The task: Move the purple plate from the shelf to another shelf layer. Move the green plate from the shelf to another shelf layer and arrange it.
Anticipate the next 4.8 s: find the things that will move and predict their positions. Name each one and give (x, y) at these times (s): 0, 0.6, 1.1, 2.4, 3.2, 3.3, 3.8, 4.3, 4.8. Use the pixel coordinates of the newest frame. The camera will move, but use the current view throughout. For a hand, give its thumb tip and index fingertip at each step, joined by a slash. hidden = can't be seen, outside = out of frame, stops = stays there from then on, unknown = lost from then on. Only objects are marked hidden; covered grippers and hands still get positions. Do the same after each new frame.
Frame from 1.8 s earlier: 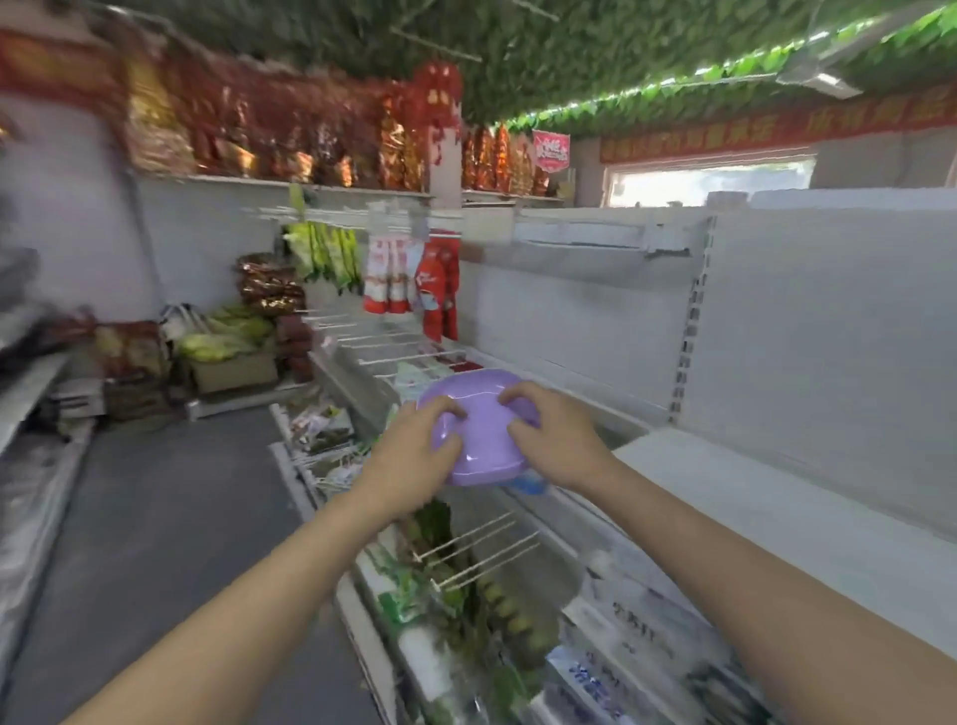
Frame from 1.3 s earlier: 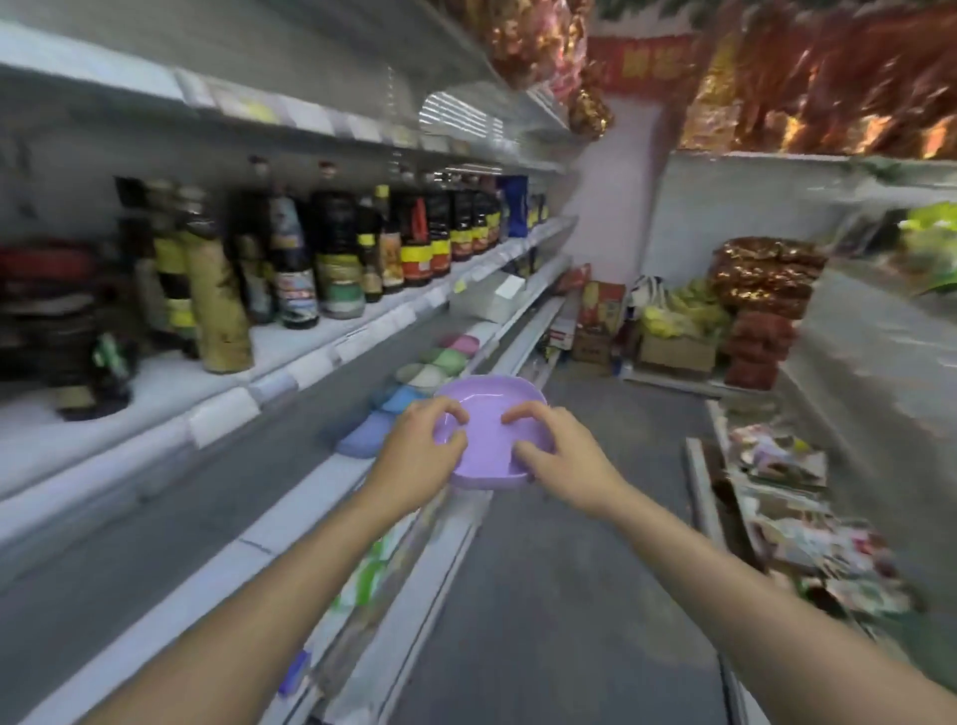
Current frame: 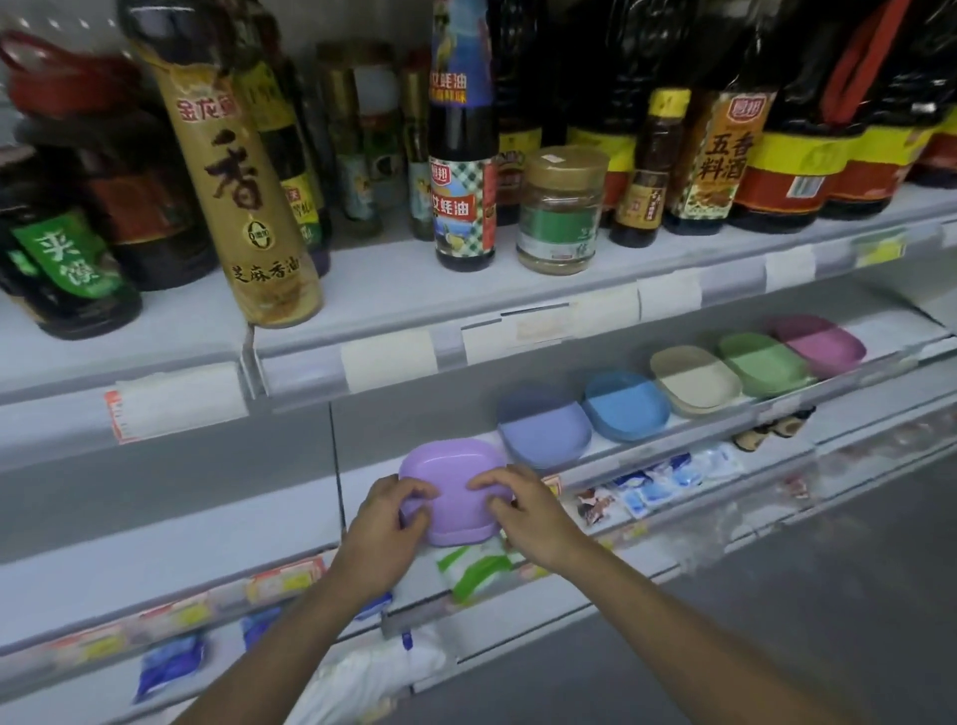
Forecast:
purple plate stack: (455, 489) (439, 462) (451, 449) hidden hidden hidden hidden hidden hidden
left hand: (420, 512)/(437, 497) (418, 489)/(430, 470) (434, 480)/(440, 461) unknown
right hand: (496, 501)/(473, 489) (473, 470)/(455, 458) (473, 468)/(461, 447) unknown

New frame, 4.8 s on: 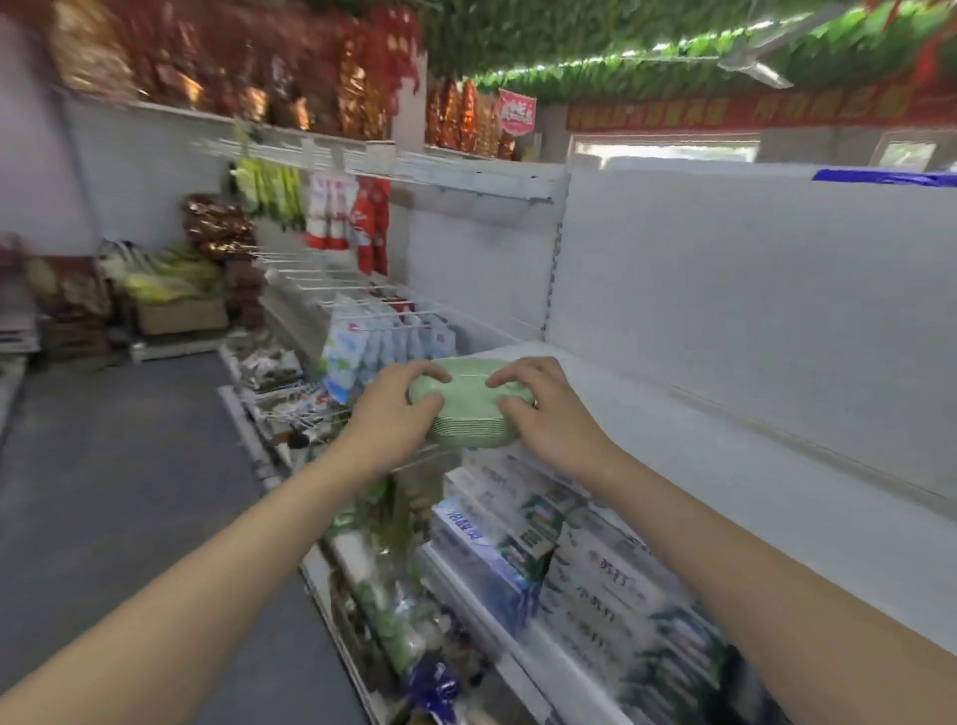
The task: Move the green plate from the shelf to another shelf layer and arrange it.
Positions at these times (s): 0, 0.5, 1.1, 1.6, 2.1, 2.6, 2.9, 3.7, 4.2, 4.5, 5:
light green plate stack: (471, 401) outside outside outside outside outside outside outside outside outside outside
left hand: (435, 393)/(450, 378) outside outside outside outside outside outside outside outside outside outside
right hand: (507, 401)/(488, 385) outside outside outside outside outside outside outside outside outside outside

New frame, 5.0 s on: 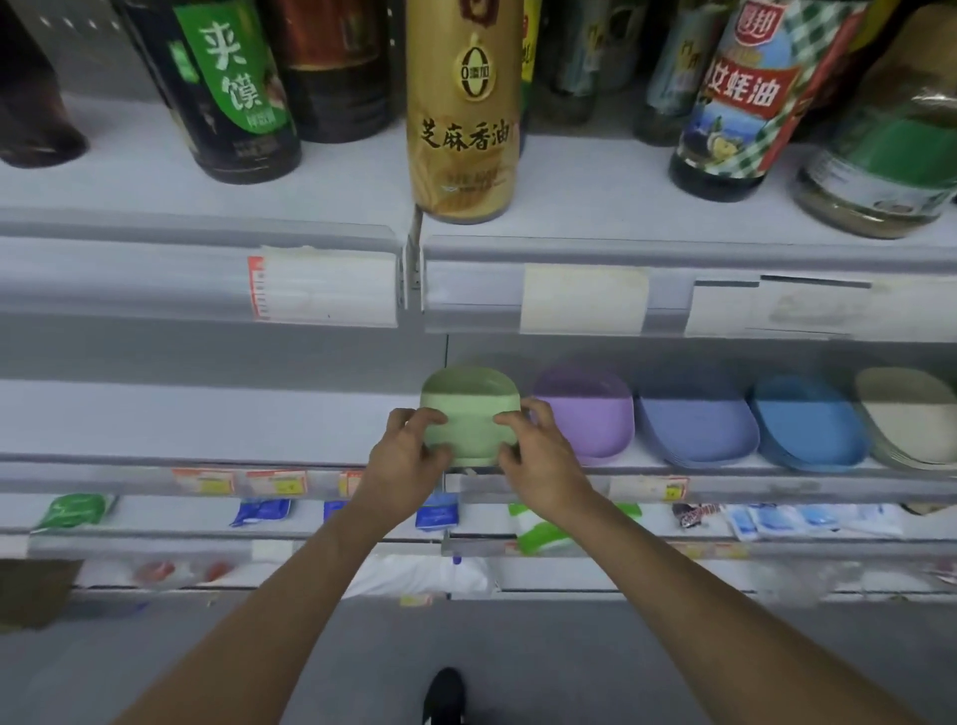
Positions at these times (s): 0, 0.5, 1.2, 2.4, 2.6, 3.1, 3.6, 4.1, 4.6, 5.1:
blue plate stack: (809, 423) (809, 423) (809, 423) (809, 423) (809, 423) (805, 426) (786, 421) stops
beige plate stack: (909, 419) (909, 419) (909, 419) (909, 419) (909, 419) (909, 419) (909, 419) (912, 417) (887, 422) (891, 423)
left hand: (440, 448)/(441, 421) (455, 434)/(450, 411) (559, 469)/(564, 450) (676, 470)/(675, 454) (672, 471)/(674, 454) (791, 474)/(795, 452) (794, 487)/(788, 462) (928, 481)/(931, 453) (905, 492)/(896, 463) outside
right hand: (505, 448)/(500, 419) (585, 432)/(584, 416) (622, 447)/(615, 416) (730, 463)/(718, 453) (725, 462)/(716, 453) (864, 455)/(848, 438) (840, 467)/(821, 454) outside outside/(943, 471) outside

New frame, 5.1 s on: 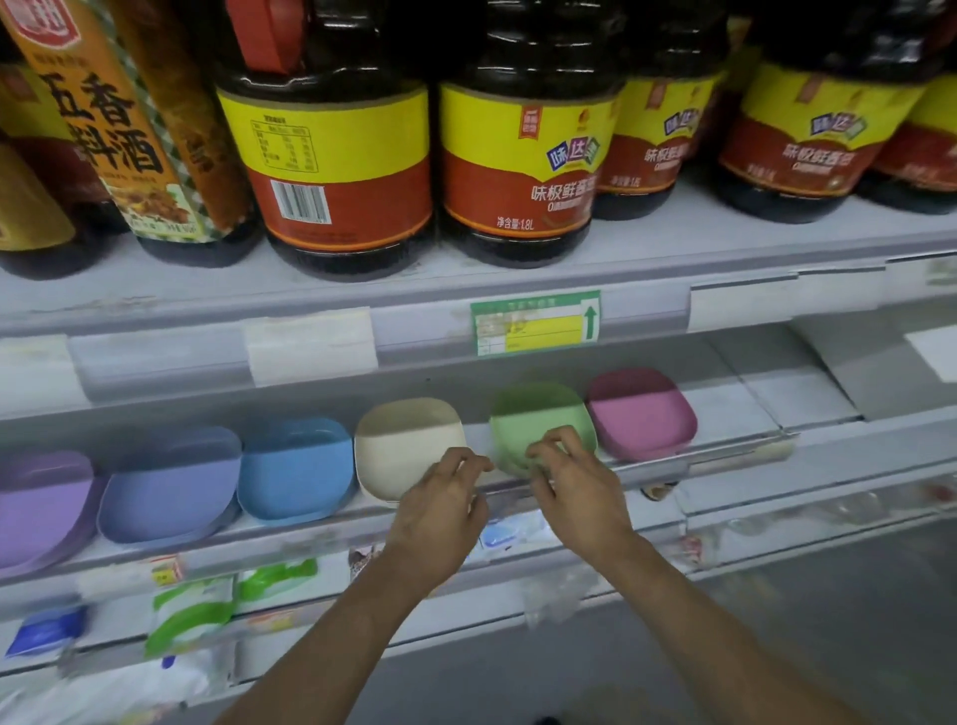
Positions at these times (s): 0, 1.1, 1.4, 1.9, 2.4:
pink plate stack: (641, 413) (637, 410) (625, 416) (622, 416) (616, 415)
left hand: (474, 496)/(487, 464) (549, 457)/(541, 440) (532, 462)/(514, 471) (547, 464)/(532, 456) (629, 454)/(618, 441)
right hand: (538, 467)/(531, 458) (625, 436)/(620, 426) (681, 422)/(675, 412) (680, 419)/(674, 410) (683, 429)/(670, 417)

